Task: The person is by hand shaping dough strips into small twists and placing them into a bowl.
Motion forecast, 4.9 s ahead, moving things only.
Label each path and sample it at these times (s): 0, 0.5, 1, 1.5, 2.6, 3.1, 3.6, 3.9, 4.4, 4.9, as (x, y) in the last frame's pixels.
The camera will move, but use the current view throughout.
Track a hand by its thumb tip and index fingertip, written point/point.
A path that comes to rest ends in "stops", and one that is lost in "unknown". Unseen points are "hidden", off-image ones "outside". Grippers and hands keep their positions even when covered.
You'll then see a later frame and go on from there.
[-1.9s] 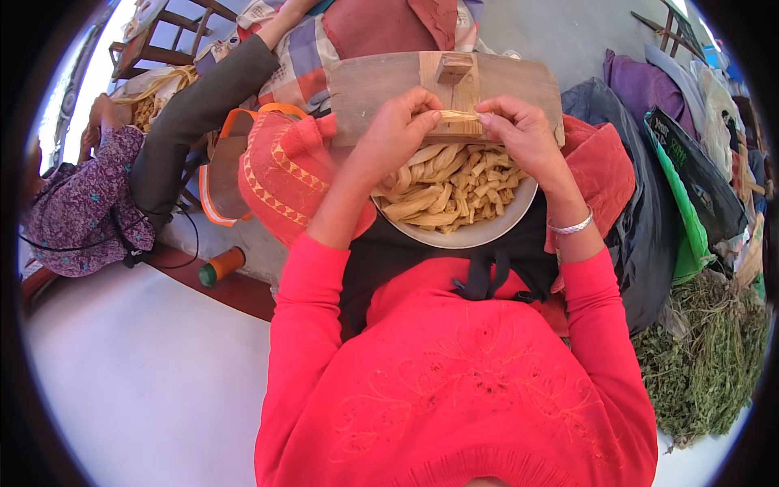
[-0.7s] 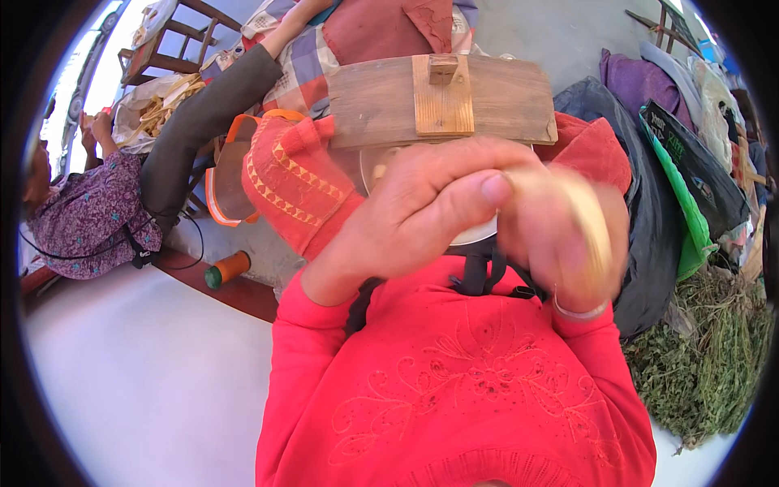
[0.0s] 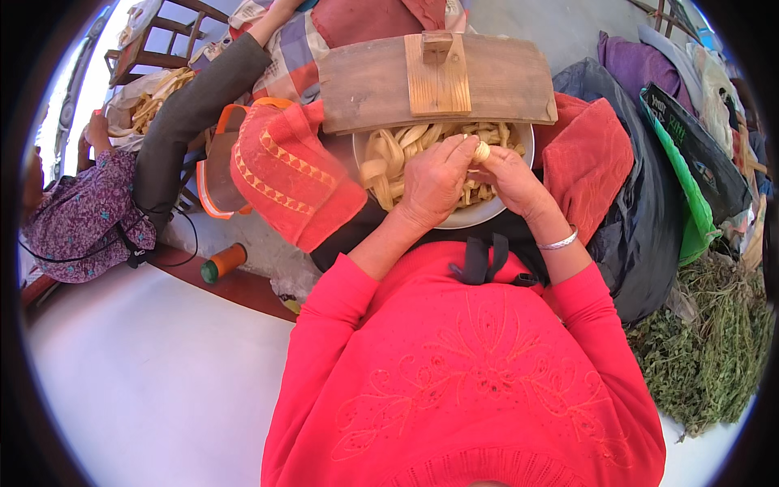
pale yellow dough strip: (481, 152) (483, 130) (452, 168) (452, 113) (481, 277) (474, 122) (466, 187) (476, 186) (478, 141) (471, 140)
left hand: (462, 158)/(475, 136) (474, 131)/(469, 131) (431, 174)/(432, 176) (435, 116)/(435, 116) (477, 267)/(463, 236) (484, 152)/(487, 128) (453, 197)/(461, 174) (469, 196)/(476, 168) (467, 137)/(473, 149) (455, 152)/(456, 143)
right hand: (474, 146)/(462, 156) (482, 142)/(480, 136) (551, 120)/(543, 107) (475, 103)/(471, 107) (470, 256)/(477, 252) (475, 124)/(467, 114) (462, 187)/(453, 195) (475, 184)/(456, 184) (487, 148)/(483, 141) (482, 121)/(471, 109)

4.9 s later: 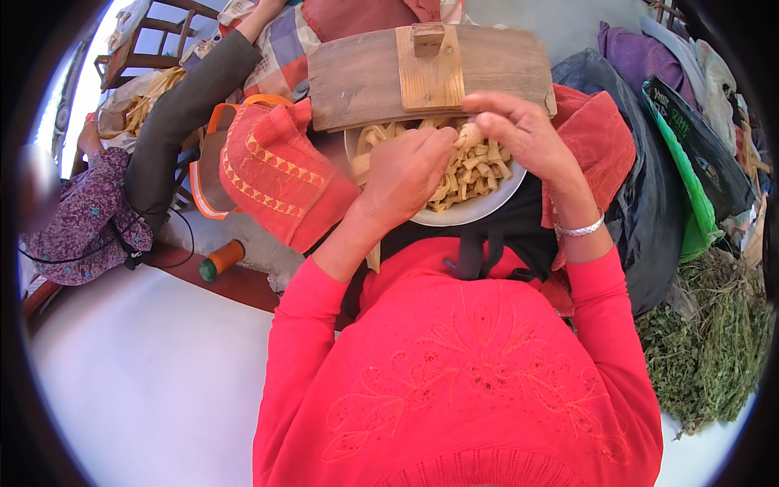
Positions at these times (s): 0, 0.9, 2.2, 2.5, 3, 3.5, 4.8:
pale yellow dough strip: (466, 136) (442, 90) (461, 166) (457, 128) (461, 164) (471, 141) (479, 178)
left hand: (449, 149)/(451, 139) (418, 89)/(422, 88) (438, 149)/(457, 156) (462, 153)/(466, 135) (450, 174)/(457, 155) (468, 154)/(461, 144) (439, 183)/(445, 185)
right hand: (477, 116)/(467, 103) (471, 87)/(463, 85) (451, 157)/(433, 151) (471, 130)/(453, 104) (452, 163)/(450, 178) (473, 149)/(467, 139) (530, 162)/(527, 151)

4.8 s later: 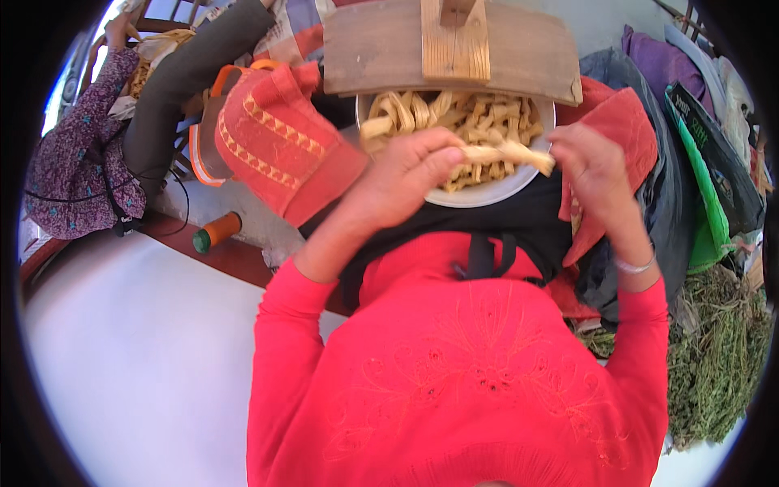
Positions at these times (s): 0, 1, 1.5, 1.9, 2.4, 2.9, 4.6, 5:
pale yellow dough strip: (502, 155) (499, 137) (489, 132) (479, 131) (472, 143) (495, 144) (491, 183) (499, 170)
left hand: (458, 154)/(464, 159) (485, 155)/(480, 154) (482, 143)/(475, 140) (473, 144)/(478, 133) (465, 143)/(468, 131) (478, 136)/(483, 127) (458, 171)/(458, 211) (493, 179)/(486, 169)
right hand: (556, 144)/(553, 132) (503, 162)/(508, 153) (504, 120)/(501, 115) (485, 123)/(481, 122) (473, 151)/(472, 146) (510, 160)/(490, 149) (517, 188)/(511, 173) (509, 176)/(505, 166)

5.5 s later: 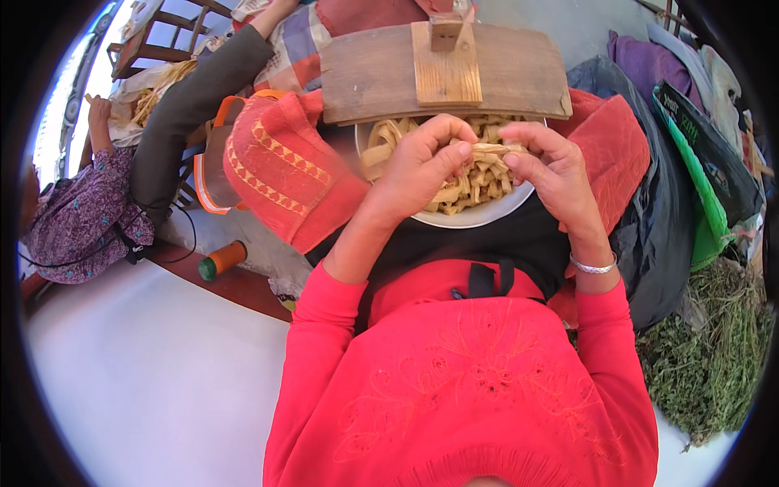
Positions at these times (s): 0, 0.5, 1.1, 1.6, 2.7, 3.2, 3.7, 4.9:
pale yellow dough strip: (488, 150) (469, 108) (466, 121) (446, 69) hidden hidden hidden hidden
pale yellow dough strip: hidden hidden hidden hidden hidden (437, 186) (422, 217) (509, 206)
left hand: (473, 146)/(470, 144) (446, 111)/(448, 110) (443, 126)/(440, 127) (426, 68)/(432, 69) (411, 156)/(406, 146) (432, 173)/(427, 168) (305, 170)/(352, 173) (494, 229)/(501, 214)
right hand: (507, 154)/(501, 144) (490, 111)/(483, 103) (490, 125)/(486, 114) (471, 69)/(468, 66) (487, 159)/(488, 147) (451, 187)/(450, 185) (535, 231)/(530, 228) (532, 170)/(522, 190)

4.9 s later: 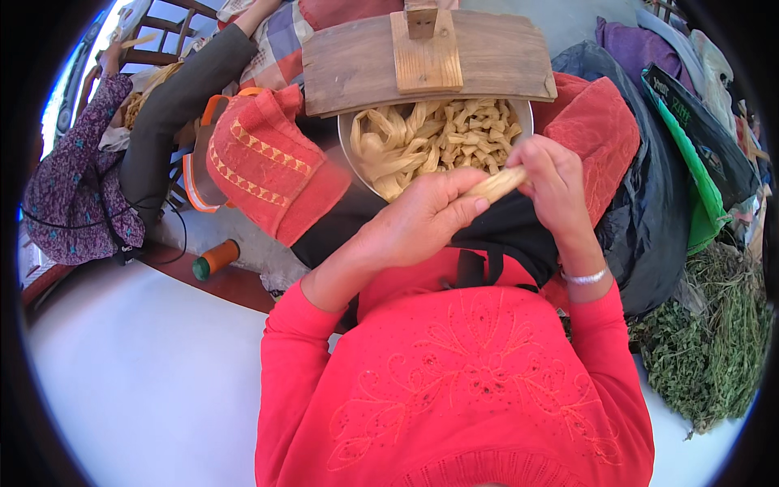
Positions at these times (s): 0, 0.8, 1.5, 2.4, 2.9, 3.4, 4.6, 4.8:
pale yellow dough strip: (497, 185) (478, 92) (470, 137) (448, 131) (461, 120) (435, 69) (482, 109) (473, 109)
left hand: (482, 208)/(489, 194) (478, 120)/(488, 125) (470, 152)/(465, 121) (426, 144)/(420, 138) (444, 119)/(440, 119) (413, 67)/(415, 69) (475, 139)/(486, 112) (475, 133)/(479, 125)
right hand: (519, 148)/(510, 170) (476, 87)/(471, 69) (471, 134)/(452, 129) (503, 118)/(497, 96) (478, 112)/(473, 115) (456, 61)/(454, 62) (469, 103)/(455, 85) (475, 103)/(470, 86)

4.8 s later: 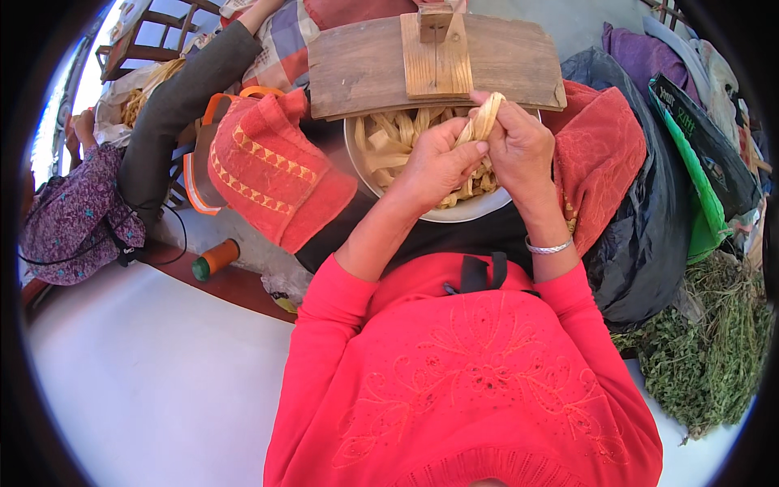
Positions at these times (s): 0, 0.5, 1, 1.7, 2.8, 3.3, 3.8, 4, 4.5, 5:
pale yellow dough strip: (482, 119) (482, 146) (465, 146) (447, 86) (417, 88) (466, 218) (498, 105) (483, 101) (483, 143) (479, 111)
left hand: (483, 144)/(488, 135) (488, 157)/(489, 129) (439, 158)/(442, 152) (437, 79)/(434, 86) (402, 79)/(395, 84) (461, 236)/(428, 246) (512, 143)/(513, 114) (483, 125)/(487, 118) (473, 152)/(477, 129) (469, 113)/(467, 119)
right hand: (484, 114)/(480, 96) (477, 143)/(461, 138) (482, 135)/(481, 123) (467, 89)/(463, 85) (480, 87)/(484, 82) (461, 188)/(476, 190) (485, 106)/(478, 80) (487, 103)/(478, 87) (480, 139)/(463, 135) (488, 119)/(486, 113)

